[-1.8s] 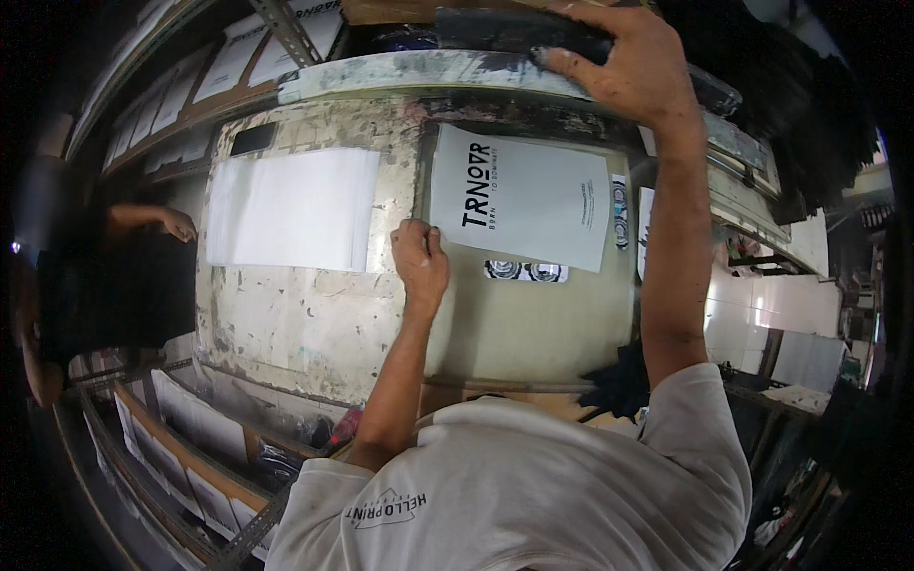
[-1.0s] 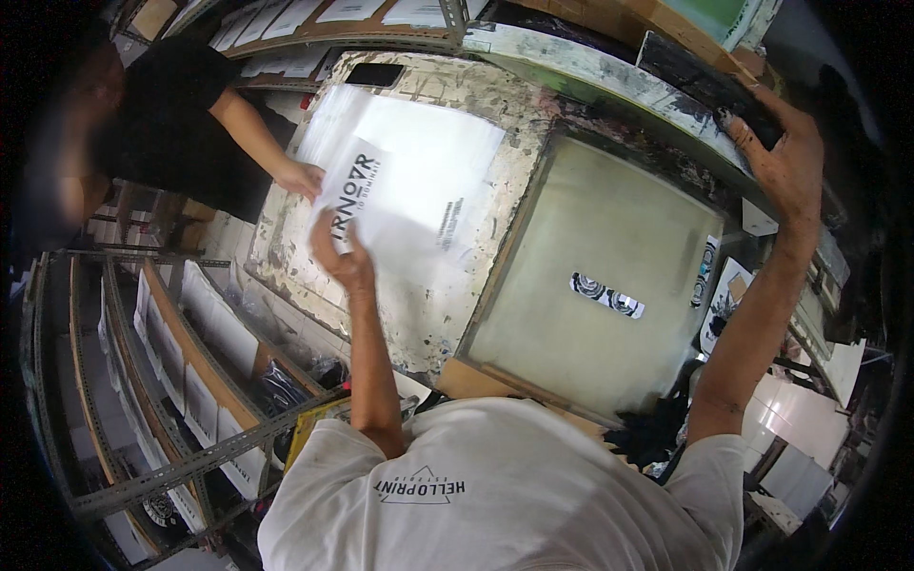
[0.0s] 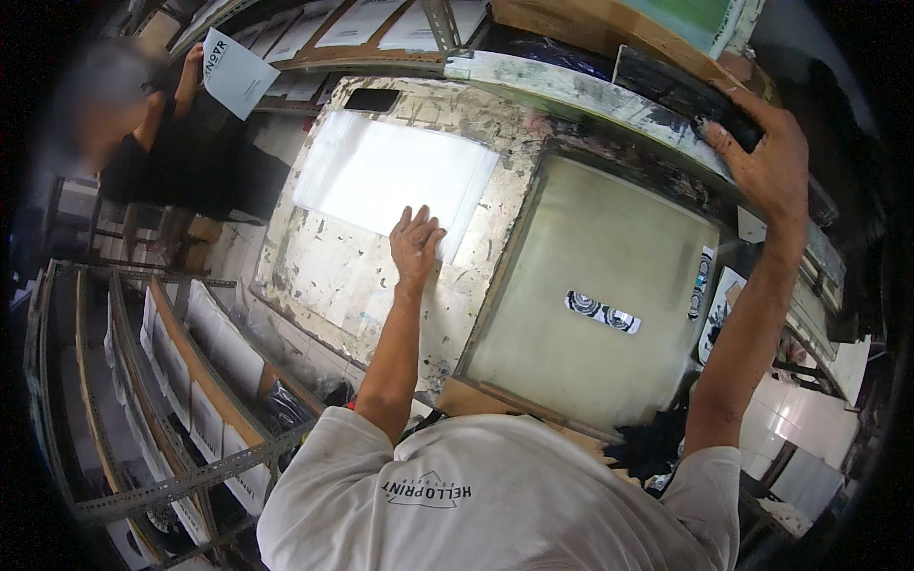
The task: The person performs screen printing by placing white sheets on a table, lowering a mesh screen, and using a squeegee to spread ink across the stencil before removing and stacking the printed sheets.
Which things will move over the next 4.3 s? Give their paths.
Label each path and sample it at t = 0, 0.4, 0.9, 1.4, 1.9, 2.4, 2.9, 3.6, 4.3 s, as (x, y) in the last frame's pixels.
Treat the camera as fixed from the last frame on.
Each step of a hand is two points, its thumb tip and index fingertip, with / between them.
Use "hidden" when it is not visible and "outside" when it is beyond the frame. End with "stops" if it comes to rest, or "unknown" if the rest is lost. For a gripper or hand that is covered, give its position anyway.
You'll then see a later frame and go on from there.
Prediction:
ink-stained mesh screen frame: (614, 100) (608, 96) (670, 127) (686, 132) (668, 151) (609, 235) (602, 234) (604, 235) (636, 199)
black squeegee: (688, 97) (689, 93) (717, 103) (716, 119) (714, 135) (624, 295) (633, 231) (650, 192) (686, 207)
white sheet: (400, 178) (399, 179) (577, 220) (621, 248) (631, 248) stops
left hand: (440, 228)/(435, 220) (460, 213)/(459, 205) (602, 273)/(612, 240) (646, 304)/(659, 274) (627, 271)/(623, 219) (489, 300)/(454, 252) (489, 312)/(457, 269) (485, 310)/(457, 271) (487, 205)/(453, 176)
right hand: (702, 127)/(721, 88) (708, 124)/(728, 87) (694, 115)/(717, 80) (701, 105)/(718, 85) (698, 146)/(719, 103) (611, 296)/(614, 266) (622, 243)/(624, 200) (640, 190)/(630, 166) (663, 232)/(683, 169)

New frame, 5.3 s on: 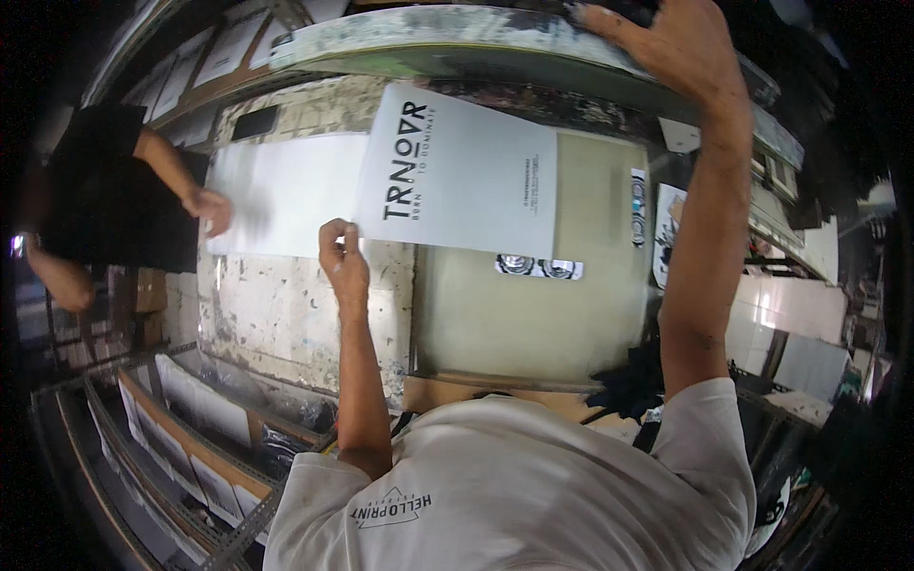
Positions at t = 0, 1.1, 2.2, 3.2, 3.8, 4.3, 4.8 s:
ink-stained mesh screen frame: (543, 46) (491, 32) (565, 48) (519, 183) stops
black squeegee: (607, 11) outside hidden (554, 256) (552, 146) (557, 101) (567, 253)
white sheet: (460, 178) (117, 156) hidden hidden hidden hidden hidden
white sheet: (286, 196) (294, 201) (542, 194) hidden hidden hidden hidden
left hand: (351, 228)/(350, 227) (333, 230)/(332, 227) (586, 249)/(594, 220) (423, 292)/(374, 259) (430, 301)/(379, 267) (426, 300)/(378, 271) (406, 281)/(355, 252)
right hand: (585, 13)/outside (595, 17)/outside (577, 2)/outside (535, 252)/(526, 225) (542, 160)/(532, 117) (544, 109)/(530, 84) (556, 256)/(535, 220)

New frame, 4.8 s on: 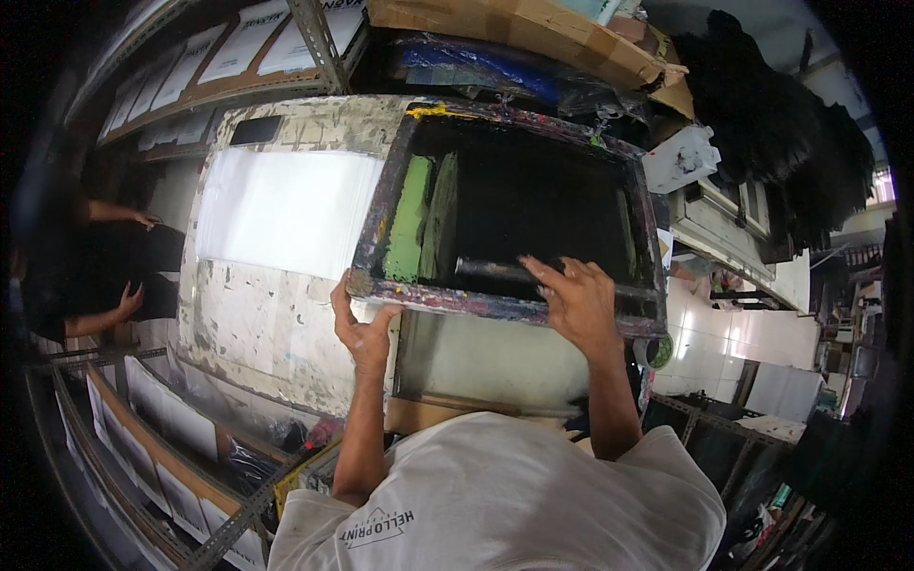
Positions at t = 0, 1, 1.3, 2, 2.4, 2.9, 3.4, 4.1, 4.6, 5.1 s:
ink-stained mesh screen frame: (511, 211) (588, 124) (573, 114) (497, 87) (501, 83) (498, 87) (515, 94) (563, 105) (564, 107) (554, 129)
black squeegee: (554, 283) (617, 86) (617, 79) (579, 57) (586, 59) (582, 60) (585, 60) hidden hidden (606, 98)
white sheet: hidden (543, 230) (536, 222) (315, 265) (265, 270) (265, 270) (265, 270) hidden hidden hidden
white sheet: (286, 210) (286, 210) (286, 210) (286, 210) (286, 210) (292, 208) (389, 229) (478, 227) (527, 228) (535, 229)
left hand: (397, 303)/(350, 270) (449, 263)/(442, 265) (437, 233)/(436, 239) (227, 313)/(226, 317) (313, 263)/(297, 249) (327, 252)/(322, 250) (440, 265)/(427, 235) unknown
right hand: (543, 286)/(527, 252) (593, 92)/(610, 69) (593, 88)/(613, 56) (612, 92)/(631, 49) (611, 94)/(630, 49) (615, 94)/(631, 51) (604, 96)/(618, 54) (597, 84)/(609, 55) (596, 86)/(611, 57) (595, 115)/(608, 74)

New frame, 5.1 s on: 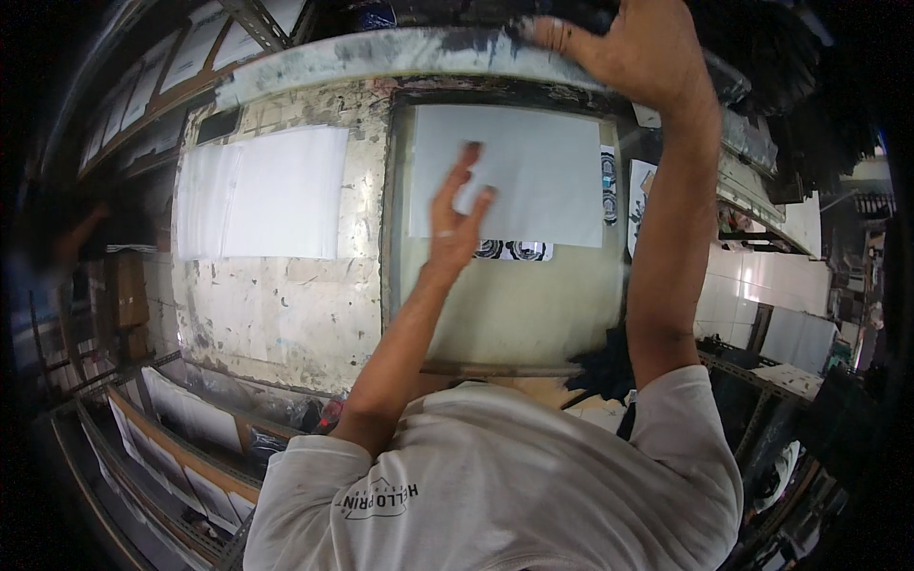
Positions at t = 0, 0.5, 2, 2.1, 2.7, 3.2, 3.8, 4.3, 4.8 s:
ink-stained mesh screen frame: (493, 60) (483, 167) (479, 161) (476, 163) (503, 67) (507, 36) (453, 27) (437, 20) (431, 18)
black squeegee: (550, 14) (525, 228) (529, 205) (532, 238) (557, 25) outside outside stops
white sheet: (506, 174) (506, 174) (506, 174) (506, 174) (506, 174) (508, 171) (314, 222) (264, 252) (264, 252)
white sheet: (263, 194) (263, 194) (263, 194) (263, 194) (263, 194) (263, 194) (263, 194) (263, 194) (285, 190)
left hand: (490, 193)/(470, 150) (397, 279)/(334, 248) (393, 279)/(335, 258) (388, 272)/(326, 251) (414, 219)/(396, 218) (408, 206)/(405, 208) (237, 290)/(237, 290) (315, 256)/(318, 263) (316, 227)/(300, 216)
right hand: (537, 36)/outside (509, 232)/(502, 198) (517, 211)/(495, 182) (517, 246)/(500, 209) (520, 55)/outside (526, 6)/outside (544, 0)/outside stops

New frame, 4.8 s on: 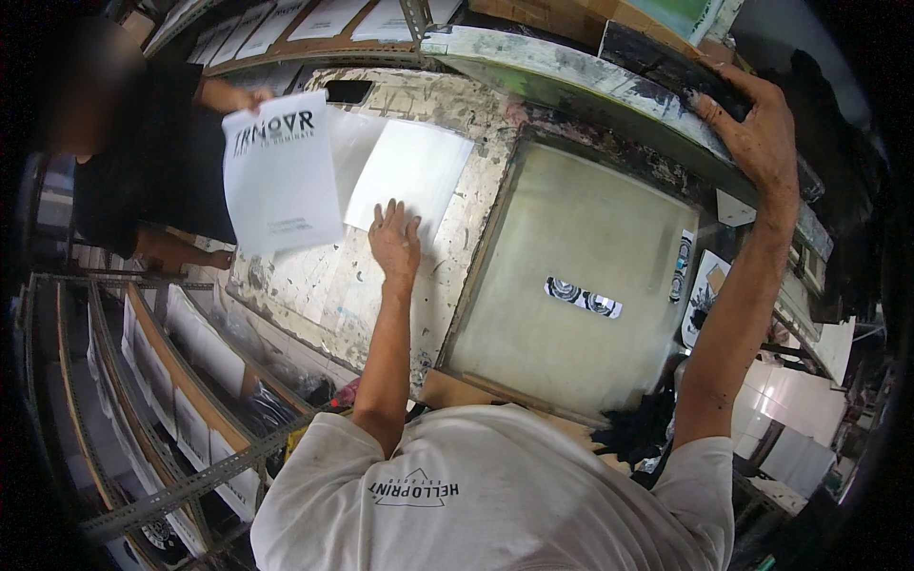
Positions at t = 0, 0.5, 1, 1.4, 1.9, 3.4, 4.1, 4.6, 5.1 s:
ink-stained mesh screen frame: (600, 80) (600, 84) (608, 89) (632, 104) (659, 117) (586, 216) (573, 217) (577, 218) (594, 210)
black squeegee: (676, 71) (675, 75) (679, 78) (682, 84) (704, 99) (617, 274) (620, 175) (623, 160) (616, 296)
white sheet: (393, 174) (376, 172) (399, 156) (496, 206) (609, 222) hidden hidden hidden hidden
left hand: (416, 219)/(404, 203) (410, 228)/(404, 222) (409, 177)/(408, 170) (537, 258)/(542, 235) (632, 290)/(647, 269) (468, 281)/(433, 234) (471, 300)/(437, 259) (469, 298)/(437, 262) (456, 265)/(422, 230)
right hand: (688, 102)/(708, 67) (690, 104)/(714, 68) (690, 105)/(712, 73) (680, 105)/(705, 71) (684, 97)/(702, 67) (606, 275)/(607, 245) (609, 187)/(608, 145) (617, 163)/(605, 138) (590, 302)/(594, 261)

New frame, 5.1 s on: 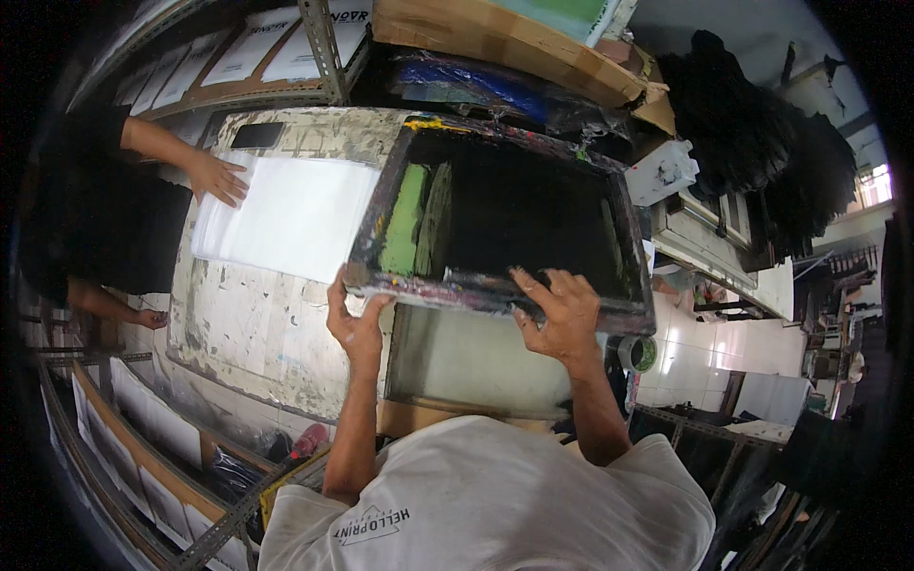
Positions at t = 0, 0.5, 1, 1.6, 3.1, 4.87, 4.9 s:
ink-stained mesh screen frame: (507, 217) (546, 138) (543, 115) (498, 97) (536, 111) (508, 216) (505, 219)
black squeegee: (543, 293) (589, 115) (592, 87) (566, 76) (588, 75) (543, 263) (541, 263)
white sheet: hidden (530, 237) (531, 229) (330, 237) hidden hidden hidden
white sheet: (286, 213) (286, 213) (286, 213) (286, 213) (433, 242) hidden hidden
left hand: (384, 294)/(346, 264) (433, 267)/(414, 264) (428, 252)/(428, 252) (240, 294)/(236, 295) (453, 276)/(448, 249) (386, 286)/(339, 243) (388, 294)/(344, 252)
right hand: (520, 303)/(515, 264) (563, 137)/(578, 88) (571, 104)/(595, 71) (581, 101)/(597, 65) (565, 88)/(585, 61) (535, 267)/(535, 232) (529, 271)/(528, 239)

